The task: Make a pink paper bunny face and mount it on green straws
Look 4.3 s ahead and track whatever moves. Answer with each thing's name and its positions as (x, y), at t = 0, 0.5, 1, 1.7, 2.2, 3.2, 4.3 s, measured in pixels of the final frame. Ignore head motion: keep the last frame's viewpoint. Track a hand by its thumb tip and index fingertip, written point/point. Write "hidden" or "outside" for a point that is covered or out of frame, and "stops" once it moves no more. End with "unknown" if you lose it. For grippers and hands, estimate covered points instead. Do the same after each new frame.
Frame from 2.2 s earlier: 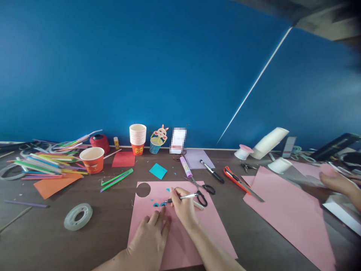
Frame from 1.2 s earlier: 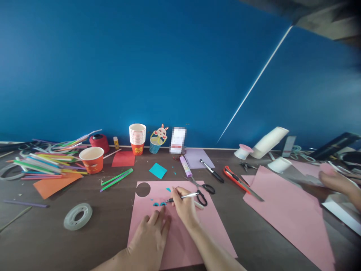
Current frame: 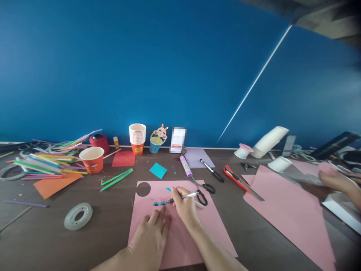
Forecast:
black and white pen: (182, 197) (183, 197) (183, 197) (184, 197) (178, 199) (186, 196) (193, 217)
left hand: (166, 232)/(170, 216) (166, 232)/(169, 215) (165, 234)/(169, 216) (161, 232)/(169, 216) (163, 235)/(169, 216) (156, 230)/(170, 213) (140, 248)/(155, 232)
right hand: (173, 187)/(174, 199) (173, 187)/(174, 200) (173, 187)/(175, 200) (174, 187)/(175, 200) (168, 190)/(170, 203) (178, 184)/(176, 194) (182, 210)/(179, 216)

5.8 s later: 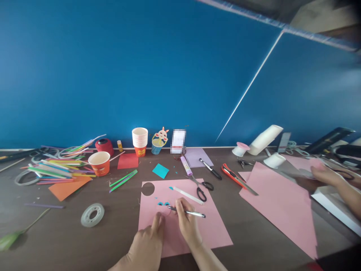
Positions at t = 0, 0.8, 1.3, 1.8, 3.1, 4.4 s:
black and white pen: (187, 212) (181, 207) stops
right hand: (177, 202)/(177, 213) (170, 200)/(173, 211) stops

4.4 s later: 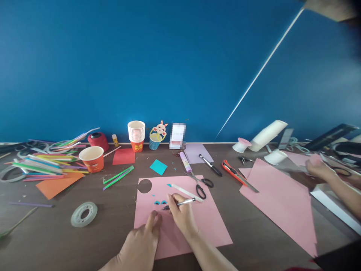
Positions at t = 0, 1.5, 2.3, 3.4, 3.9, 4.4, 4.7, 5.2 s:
black and white pen: (178, 204) (192, 204) (192, 230) (191, 267) (187, 268) (186, 246) (196, 188) (178, 182)
left hand: (145, 244)/(160, 217) (154, 221)/(163, 214) (163, 240)/(165, 233) outside/(169, 261) outside/(165, 269) outside/(159, 266) (130, 257)/(131, 262) (121, 255)/(123, 258)
right hand: (169, 196)/(174, 208) (183, 190)/(181, 203) (180, 208)/(178, 224) (179, 238)/(170, 265) (171, 242)/outside (180, 242)/(172, 239) (198, 199)/(199, 203) (190, 183)/(190, 179)

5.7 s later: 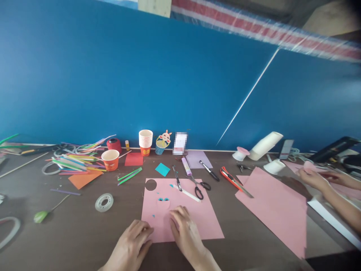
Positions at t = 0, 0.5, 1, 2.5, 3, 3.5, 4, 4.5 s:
left hand: (148, 238)/(155, 232) (148, 221)/(153, 217) (152, 192)/(157, 184) (133, 252)/(140, 228) unknown
right hand: (174, 218)/(168, 216) (173, 219)/(164, 213) (174, 221)/(166, 215) (180, 225)/(175, 218) (188, 235)/(182, 237) unknown

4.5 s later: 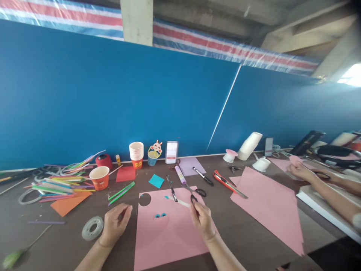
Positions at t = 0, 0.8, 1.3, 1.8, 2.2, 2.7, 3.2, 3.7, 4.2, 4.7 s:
left hand: (130, 208)/(131, 211) (128, 209)/(129, 211) (137, 211)/(139, 213) (146, 227)/(152, 213) (146, 223)/(152, 214) (146, 223)/(152, 214) (147, 223)/(152, 215) (146, 221)/(152, 215) (151, 223)/(160, 217) (151, 224)/(162, 216)
right hand: (190, 205)/(193, 217) (194, 208)/(196, 219) (194, 209)/(198, 220) (192, 209)/(198, 220) (193, 205)/(197, 216) (197, 205)/(200, 215) (200, 204)/(201, 214) (198, 203)/(202, 214) (176, 219)/(169, 217) (173, 219)/(165, 216)

